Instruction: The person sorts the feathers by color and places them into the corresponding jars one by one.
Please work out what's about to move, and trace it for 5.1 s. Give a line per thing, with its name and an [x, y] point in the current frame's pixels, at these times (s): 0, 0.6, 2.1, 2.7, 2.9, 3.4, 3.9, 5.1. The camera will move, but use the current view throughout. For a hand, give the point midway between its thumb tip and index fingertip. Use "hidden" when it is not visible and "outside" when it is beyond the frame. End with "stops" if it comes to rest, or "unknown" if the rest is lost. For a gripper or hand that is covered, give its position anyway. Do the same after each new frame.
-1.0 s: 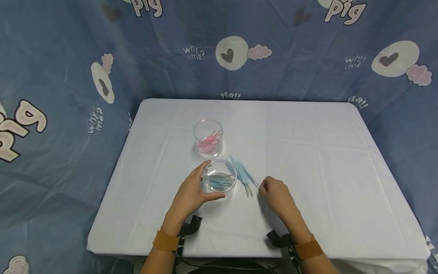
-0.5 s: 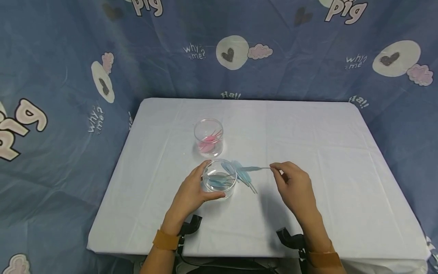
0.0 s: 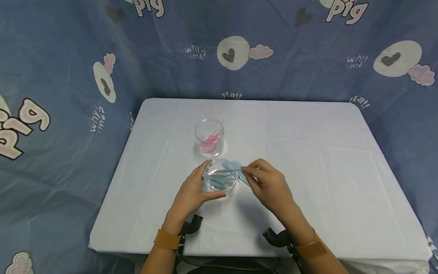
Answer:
blue feather: [227, 170] [219, 177] hidden hidden hidden hidden hidden hidden
blue feather: [245, 174] [245, 174] [245, 174] [245, 174] [247, 174] [246, 170] [240, 169] [220, 174]
blue feather: hidden hidden [246, 168] [256, 162] stops
right hand: [237, 172] [221, 178] [255, 188] [254, 188] [255, 189] [251, 188] [249, 180] [221, 172]

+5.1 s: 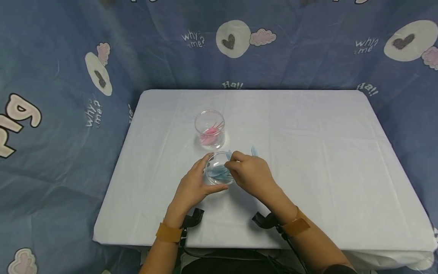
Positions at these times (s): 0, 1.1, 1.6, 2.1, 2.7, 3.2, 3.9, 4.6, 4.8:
blue feather: [254, 152] [254, 152] [256, 161] [251, 157] [243, 154] [229, 161] [219, 165] hidden hidden
right hand: [222, 167] [254, 182] [260, 180] [257, 169] [255, 166] [235, 166] [224, 169] [241, 175] [242, 175]

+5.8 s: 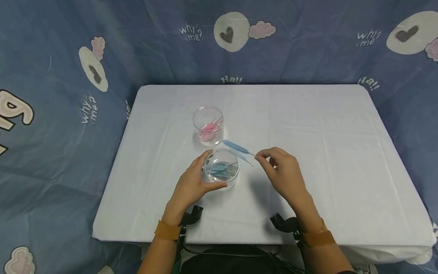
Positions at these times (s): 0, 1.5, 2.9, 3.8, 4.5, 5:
light blue feather: [240, 156] [240, 156] [239, 159] [232, 162] [219, 167] hidden
right hand: [250, 158] [238, 152] [247, 165] [240, 164] [220, 167] [219, 159]

